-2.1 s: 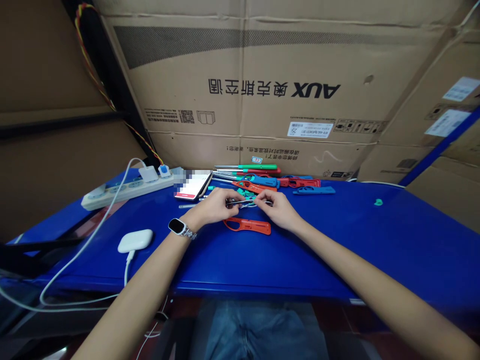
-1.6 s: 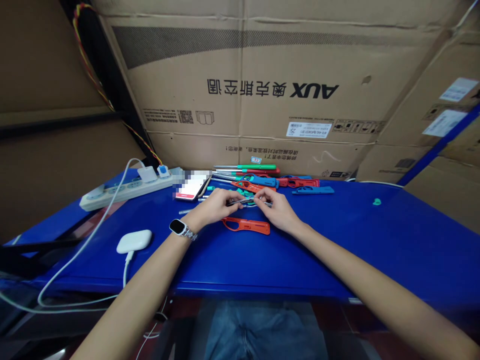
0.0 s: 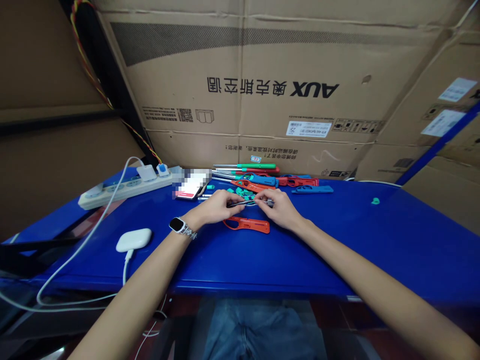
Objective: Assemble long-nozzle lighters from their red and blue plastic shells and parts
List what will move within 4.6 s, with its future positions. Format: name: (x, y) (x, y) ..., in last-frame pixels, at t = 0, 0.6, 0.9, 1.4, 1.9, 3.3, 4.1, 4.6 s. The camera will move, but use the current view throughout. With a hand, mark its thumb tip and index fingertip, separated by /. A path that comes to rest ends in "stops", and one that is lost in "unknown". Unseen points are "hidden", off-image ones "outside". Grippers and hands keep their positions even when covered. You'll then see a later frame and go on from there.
long metal lighter nozzle: (231, 204) (209, 209) (209, 209) (225, 206) (225, 205) (239, 204) hidden hidden
left hand: (244, 209)/(245, 211) (245, 205)/(244, 211) (244, 209)/(245, 213) (235, 214)/(238, 199) (236, 208)/(234, 208) (248, 208)/(247, 207) (252, 207)/(250, 207) (249, 206)/(253, 206)

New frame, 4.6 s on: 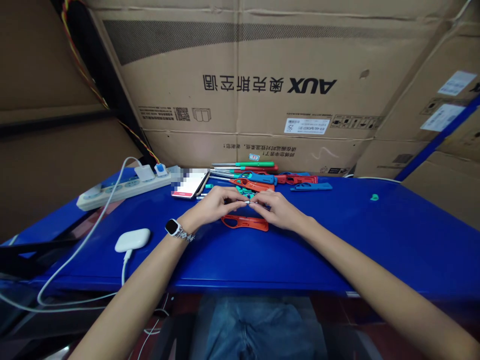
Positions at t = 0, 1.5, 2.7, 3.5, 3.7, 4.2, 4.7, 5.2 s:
long metal lighter nozzle: hidden hidden (213, 204) (213, 205) (214, 205) (224, 219) (204, 225) (203, 225)
clear fuel tank with thin tube: (261, 206) (264, 214) (258, 214) (256, 215) (254, 217) (258, 215) (259, 217) (260, 219)
left hand: (247, 204)/(251, 205) (245, 205)/(250, 202) (224, 208)/(228, 208) (225, 209)/(228, 210) (225, 210)/(228, 210) (239, 226)/(235, 224) (249, 229)/(243, 231) (246, 226)/(244, 228)
right hand: (251, 206)/(251, 210) (248, 207)/(248, 208) (248, 221)/(249, 218) (245, 221)/(247, 223) (245, 222)/(246, 222) (249, 220)/(251, 221) (250, 224)/(250, 227) (250, 225)/(251, 228)

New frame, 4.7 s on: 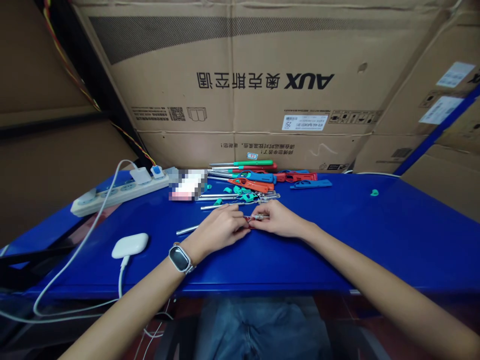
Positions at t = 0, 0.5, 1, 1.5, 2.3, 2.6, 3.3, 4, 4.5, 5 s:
left hand: (249, 229)/(244, 231) (246, 227)/(244, 228) (247, 229)/(242, 232) (247, 229)/(241, 237) (249, 232)/(239, 237) (249, 229)/(240, 235) (249, 227)/(242, 223) (253, 228)/(249, 224) (252, 228)/(250, 224) (245, 223)/(245, 221)
right hand: (250, 224)/(250, 227) (250, 226)/(251, 229) (251, 221)/(248, 220) (253, 221)/(248, 219) (253, 220)/(247, 216) (253, 218)/(249, 214) (259, 217)/(257, 214) (261, 221)/(258, 221) stops

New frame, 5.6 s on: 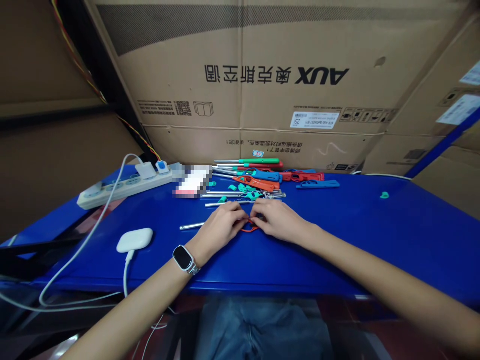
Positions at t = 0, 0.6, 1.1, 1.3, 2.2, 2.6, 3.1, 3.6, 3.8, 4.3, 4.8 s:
left hand: (247, 220)/(248, 224) (239, 221)/(241, 224) (238, 223)/(239, 225) (236, 224)/(242, 224) (232, 225)/(238, 226) (231, 224)/(241, 222) (232, 226)/(244, 222) (233, 225)/(243, 223) (230, 225)/(236, 217) (228, 224)/(233, 223) (229, 225)/(235, 227)

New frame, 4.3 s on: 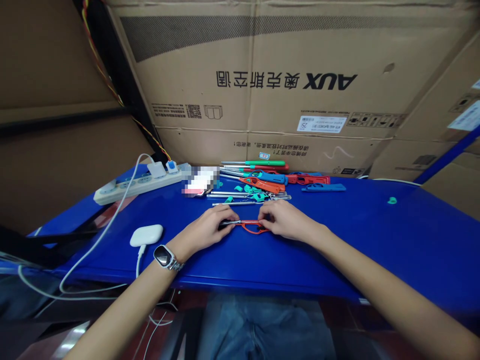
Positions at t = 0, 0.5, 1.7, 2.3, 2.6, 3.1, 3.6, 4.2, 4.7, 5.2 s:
red lighter shell half: (257, 224) (257, 224) (271, 219) (271, 219) (271, 219) (271, 219) (264, 219) stops
long metal lighter nozzle: (217, 223) (216, 223) (226, 211) (227, 210) (226, 210) (226, 210) (234, 209) (228, 207) (234, 206) (235, 207)
green plastic trigger: hidden hidden hidden hidden hidden (263, 206) (256, 216) (257, 215) (264, 218) (265, 216)
left hand: (235, 224)/(240, 223) (236, 224)/(241, 227) (244, 211)/(246, 213) (241, 210)/(242, 207) (252, 196)/(253, 197) (257, 205)/(265, 203) (253, 213)/(254, 214) (254, 212)/(255, 215) (258, 218)/(258, 220) (258, 216)/(259, 218)
right hand: (263, 221)/(261, 225) (263, 221)/(262, 225) (270, 188)/(270, 193) (266, 194)/(265, 194) (263, 199)/(261, 198) (262, 201)/(263, 203) (269, 216)/(266, 218) (267, 215)/(267, 220) (273, 213)/(269, 215) (261, 218)/(264, 216)

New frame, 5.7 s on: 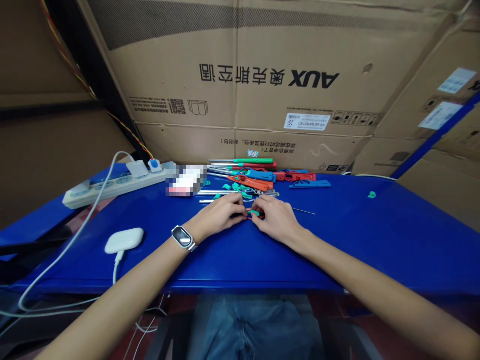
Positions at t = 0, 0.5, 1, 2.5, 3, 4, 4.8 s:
red lighter shell half: (251, 215) (252, 211) (251, 215) (264, 213) (263, 213) (256, 216) (260, 217)
long metal lighter nozzle: (221, 206) (222, 205) (228, 211) (224, 217) (215, 221) (220, 216) (223, 215)
red lighter cover half: (255, 184) (255, 184) (255, 184) (251, 180) (266, 188) (262, 208) (266, 203)
left hand: (246, 217)/(246, 220) (247, 218)/(246, 221) (247, 217)/(249, 211) (235, 219)/(239, 213) (235, 215)/(233, 212) (239, 215)/(239, 215) (241, 217)/(238, 217)
right hand: (254, 214)/(254, 213) (256, 212)/(254, 211) (257, 213)/(256, 214) (250, 186)/(252, 182) (262, 195)/(260, 189) (257, 214)/(257, 207) (262, 209)/(260, 203)

